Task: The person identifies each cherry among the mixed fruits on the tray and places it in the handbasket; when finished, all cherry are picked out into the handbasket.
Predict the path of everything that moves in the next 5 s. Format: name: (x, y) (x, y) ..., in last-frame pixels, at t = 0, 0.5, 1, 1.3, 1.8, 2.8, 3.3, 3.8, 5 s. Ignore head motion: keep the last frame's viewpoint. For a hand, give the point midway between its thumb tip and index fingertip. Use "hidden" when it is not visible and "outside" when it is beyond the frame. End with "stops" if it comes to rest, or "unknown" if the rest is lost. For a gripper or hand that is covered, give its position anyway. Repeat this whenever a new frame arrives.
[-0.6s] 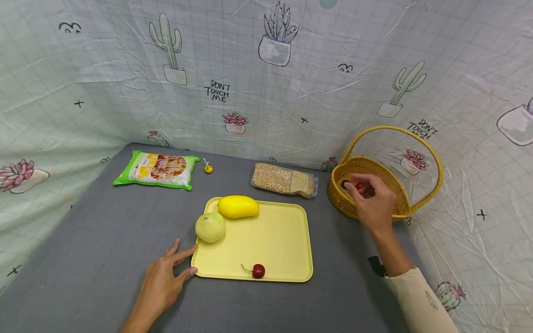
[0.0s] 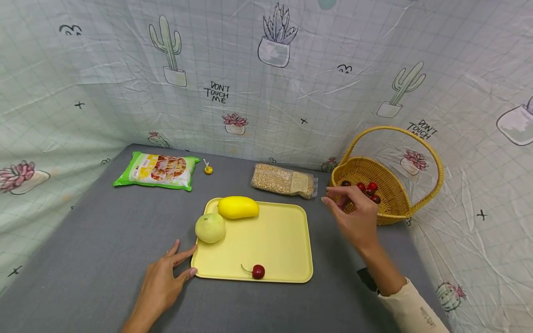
red cherry with green stem: (258, 272) (258, 272) (258, 272) (258, 272) (258, 272) (258, 269) (268, 249) (285, 230) (330, 193)
right hand: (325, 195) (301, 215) (280, 239) (268, 257) (259, 273) (253, 273) (264, 254) (282, 233) (328, 195)

